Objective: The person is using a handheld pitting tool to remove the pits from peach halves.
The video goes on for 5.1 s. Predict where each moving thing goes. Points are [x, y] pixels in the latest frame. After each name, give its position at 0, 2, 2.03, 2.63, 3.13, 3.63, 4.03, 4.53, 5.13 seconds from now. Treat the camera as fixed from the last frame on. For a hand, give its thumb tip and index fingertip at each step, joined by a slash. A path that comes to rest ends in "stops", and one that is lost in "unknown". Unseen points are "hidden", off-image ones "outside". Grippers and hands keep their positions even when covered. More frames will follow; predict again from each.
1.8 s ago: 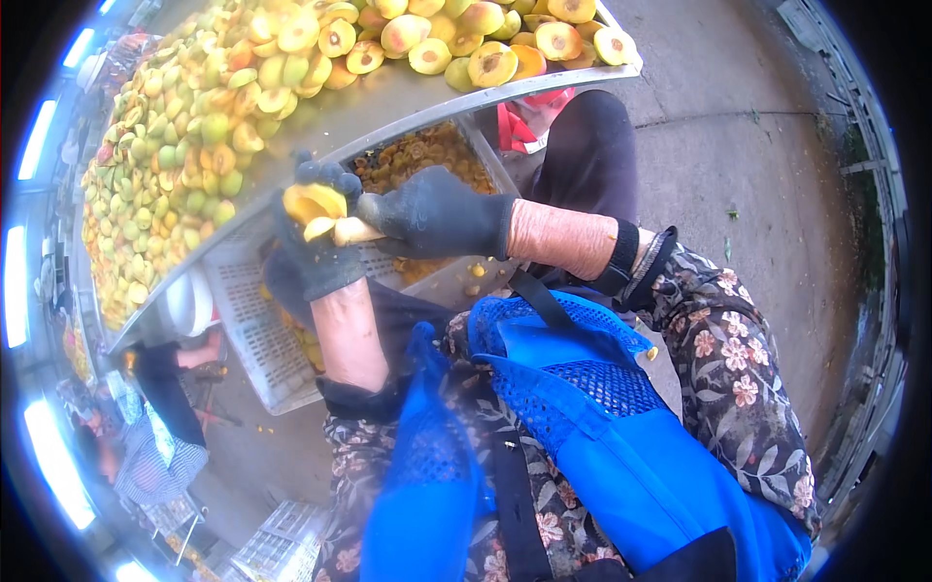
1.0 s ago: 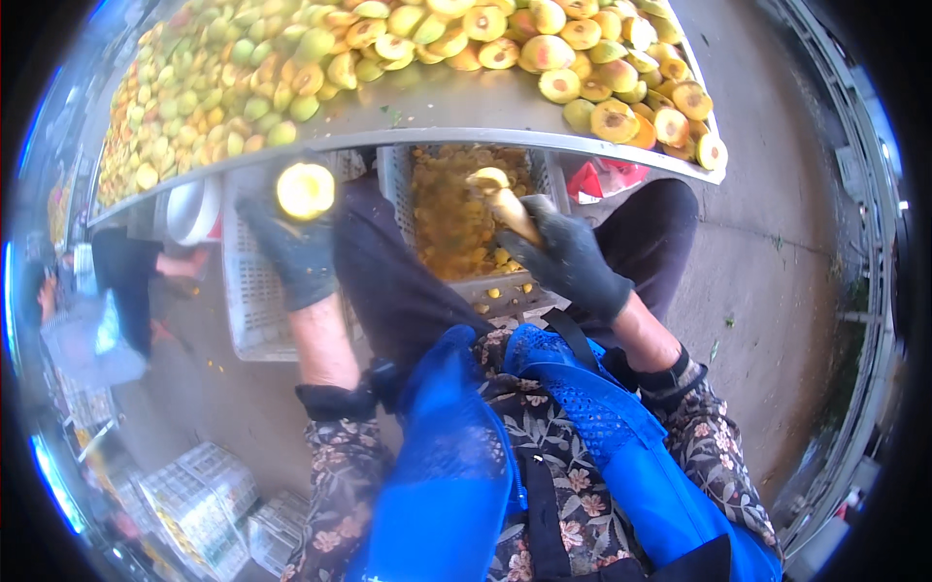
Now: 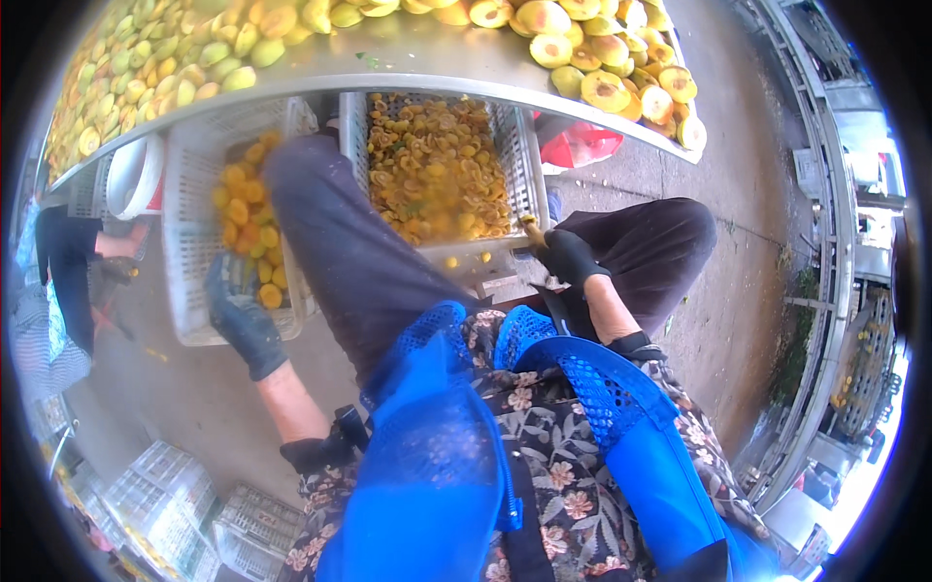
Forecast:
wooden-handled pitting tool: [534, 234] [614, 135] [609, 132] [525, 124] [477, 147] [479, 166] [469, 179] [445, 153] [477, 172]
yellow peach half: hidden [592, 135] [593, 129] [452, 83] [459, 96] [477, 119] [462, 117] [445, 95] [372, 114]
peach pit with yellow flesh: hidden hidden hidden [455, 87] [468, 96] [481, 124] [461, 131] [422, 115] [453, 150]
left hand: [207, 291]/[212, 267] [580, 152]/[617, 91] [581, 156]/[620, 92] [462, 77]/[419, 19] [422, 57]/[408, 29] [439, 45]/[466, 35] [473, 65]/[466, 40] [426, 40]/[432, 34] [364, 76]/[339, 62]
right hand: [521, 230]/[526, 244] [609, 143]/[589, 139] [600, 139]/[580, 136] [518, 154]/[529, 125] [477, 201]/[469, 118] [485, 207]/[484, 175] [466, 220]/[473, 196] [474, 180]/[484, 165] [478, 196]/[488, 183]

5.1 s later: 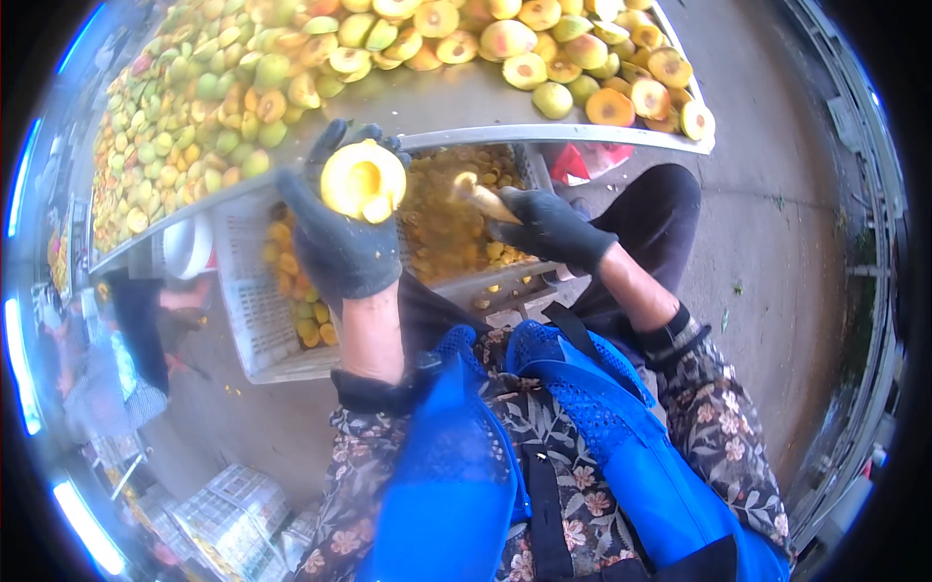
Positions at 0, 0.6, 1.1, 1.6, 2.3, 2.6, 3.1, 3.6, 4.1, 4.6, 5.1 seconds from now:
wooden-handled pitting tool: [491, 204] [533, 214] [565, 245] [570, 239] [547, 118] [534, 123] [498, 144] [447, 196] [440, 193] [446, 200] [460, 197]
large blushed peach half: [507, 39] [507, 39] [493, 44] [495, 116] [495, 110] [466, 131] [411, 129] [381, 171] [389, 175] [397, 180] [421, 180]
left hand: [342, 156]/[328, 139] [363, 140]/[350, 113] [493, 60]/[485, 30] [507, 89]/[494, 71] [459, 111]/[457, 71] [415, 154]/[422, 94] [367, 154]/[358, 96] [344, 141]/[370, 105] [363, 156]/[363, 132] [414, 172]/[374, 127] [381, 128]/[425, 114]
right hand: [494, 227]/[504, 213] [540, 236]/[545, 218] [568, 268]/[575, 255] [568, 265]/[573, 247] [524, 128]/[509, 130] [510, 144]/[491, 151] [479, 173]/[472, 197] [466, 236]/[458, 192] [462, 237]/[413, 177] [471, 252]/[424, 181] [484, 231]/[487, 207]

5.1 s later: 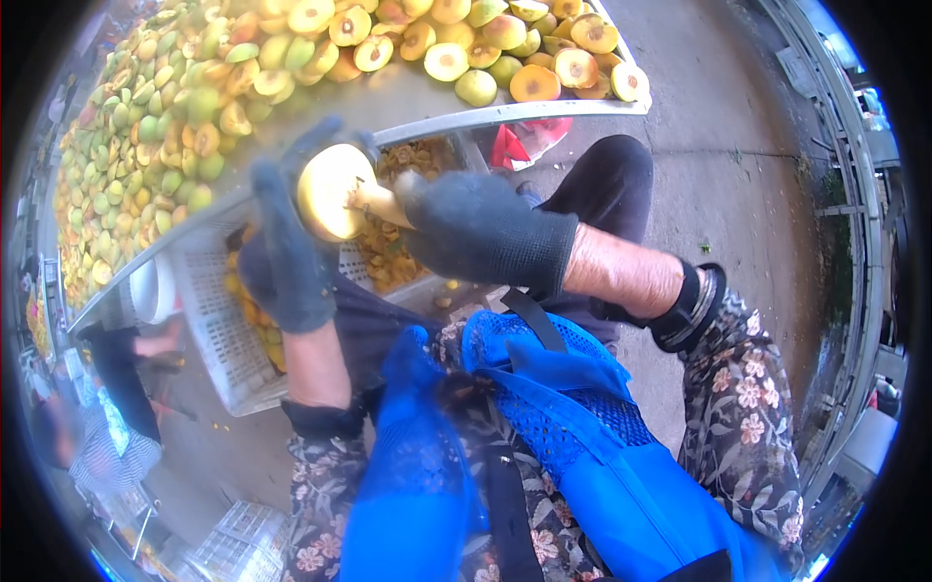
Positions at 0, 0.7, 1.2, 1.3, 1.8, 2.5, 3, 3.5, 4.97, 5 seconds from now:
wooden-handled pitting tool: [382, 202] [385, 232] [381, 226] [379, 224] [387, 207] [502, 236] [489, 252] [519, 196] [355, 179] [357, 181]
large blushed peach half: [336, 192] [354, 204] [348, 186] [343, 177] [310, 200] [234, 318] hidden hidden hidden hidden
yellow-green peach half: [446, 61] [446, 61] [446, 61] [446, 61] [446, 61] [446, 61] [446, 61] [457, 65] [311, 151] [315, 152]
peach pit with yellow flesh: hidden hidden [352, 190] [349, 184] [361, 166] hidden hidden hidden hidden hidden
left hand: [291, 149]/[332, 127] [353, 170]/[379, 168] [296, 153]/[352, 135] [286, 153]/[338, 128] [342, 183]/[307, 167] [209, 341]/[213, 319] [392, 83]/[377, 64] [456, 73]/[439, 56] [266, 123]/[288, 92] [263, 120]/[296, 94]
right hand: [411, 232]/[410, 207] [394, 256]/[390, 248] [390, 276]/[389, 266] [387, 268]/[386, 248] [386, 242]/[377, 209] [506, 252]/[506, 233] [495, 274]/[498, 258] [514, 216]/[516, 199] [389, 221]/[333, 165] [387, 219]/[332, 163]

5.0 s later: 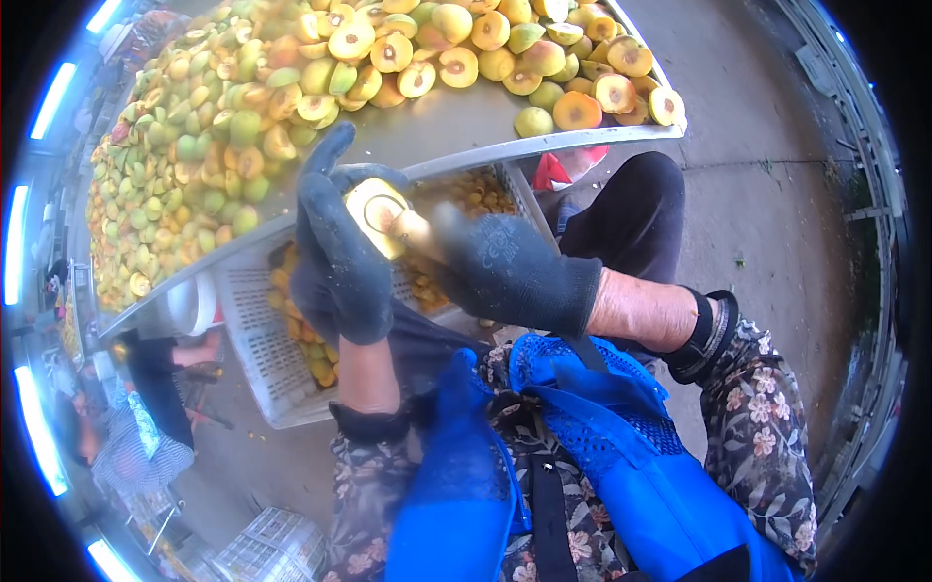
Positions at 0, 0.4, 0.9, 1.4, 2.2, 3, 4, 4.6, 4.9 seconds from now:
wooden-handled pitting tool: [414, 228] [440, 229] [416, 272] [409, 264] [416, 264] [409, 242] [472, 225] [409, 255] [368, 263]
yellow-green peach half: [379, 215] [397, 214] [369, 265] [376, 254] [398, 250] [398, 220] [334, 257] [302, 281] [328, 276]
peach pit with yellow flesh: hidden hidden [380, 263] [381, 251] [394, 251] [391, 221] [450, 209] hidden hidden
left hand: [319, 175]/[347, 141] [399, 227]/[379, 178] [392, 233]/[361, 217] [378, 224]/[333, 203] [342, 201]/[402, 211] [331, 180]/[381, 173] [361, 230]/[324, 228] [273, 282]/[292, 250] [317, 266]/[332, 231]
right hand: [442, 264]/[389, 213] [438, 269]/[432, 261] [441, 298]/[422, 264] [437, 292]/[408, 257] [430, 288]/[417, 272] [434, 267]/[406, 244] [490, 246]/[489, 230] [410, 282]/[419, 261] [367, 293]/[361, 258]

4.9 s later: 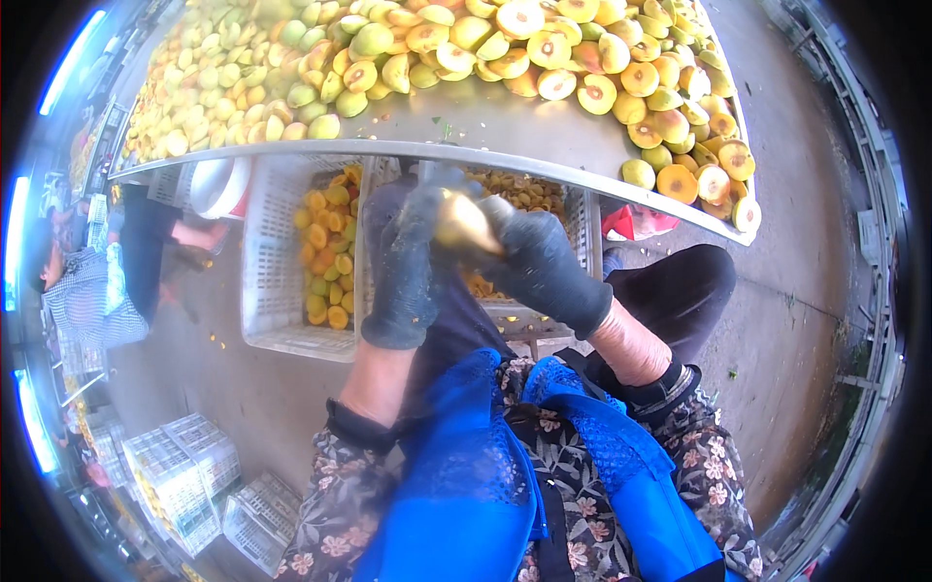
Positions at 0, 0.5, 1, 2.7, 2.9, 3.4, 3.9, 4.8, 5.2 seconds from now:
wooden-handled pitting tool: [473, 226] [605, 259] [615, 273] [531, 245] [526, 239] [530, 229] [560, 221] [518, 250] [521, 247]
yellow-green peach half: [453, 218] [290, 175] hidden hidden hidden hidden hidden hidden hidden
yellow peach half: [596, 93] [596, 93] [596, 93] [519, 213] [525, 211] [511, 197] [496, 210] [514, 223] [487, 212]
left hand: [439, 203]/[458, 179] [285, 181]/[299, 169] [558, 119]/[563, 97] [473, 180]/[514, 177] [494, 174]/[517, 177] [500, 165]/[511, 151] [461, 165]/[495, 150] [519, 204]/[518, 188] [483, 211]/[458, 164]
right hand: [459, 252]/[468, 218] [588, 269]/[585, 275] [600, 280]/[599, 285] [536, 281]/[547, 265] [537, 281]/[546, 258] [528, 257]/[539, 240] [540, 250]/[565, 239] [521, 283]/[518, 254] [526, 277]/[540, 252]

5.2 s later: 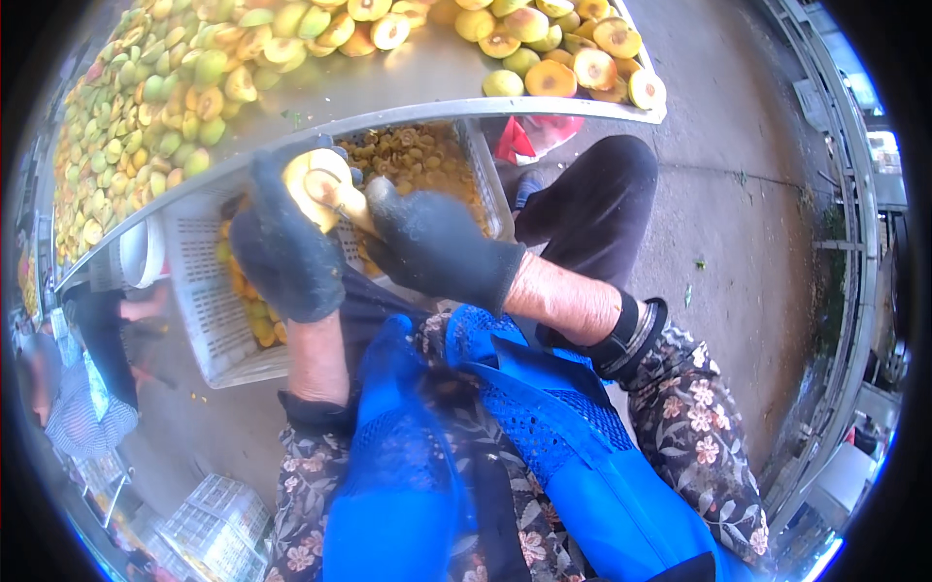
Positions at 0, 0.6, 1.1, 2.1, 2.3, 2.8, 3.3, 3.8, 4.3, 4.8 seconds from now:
wooden-handled pitting tool: [354, 205] [373, 222] [358, 233] [486, 236] [483, 249] [468, 241] [503, 125] [362, 188] [354, 197] [374, 193]
yellow peach half: [317, 185] [335, 198] [316, 202] [188, 250] hidden hidden hidden hidden hidden hidden
yellow peach half: hidden hidden hidden hidden hidden hidden [418, 111] [312, 173] [309, 178] [343, 176]
left hand: [311, 186]/[267, 154] [335, 163]/[316, 142] [319, 164]/[320, 153] [178, 245]/[166, 231] [240, 148]/[231, 126] [480, 27]/outside [404, 141]/[420, 109] [318, 153]/[291, 113] [290, 157]/[276, 113] [303, 129]/[342, 109]
right hand: [374, 233]/[376, 202] [378, 280]/[381, 258] [363, 263]/[373, 241] [494, 254]/[489, 241] [500, 266]/[497, 260] [480, 258]/[484, 248] [480, 140]/[473, 132] [370, 219]/[386, 200] [388, 236]/[386, 212] [404, 215]/[404, 188]

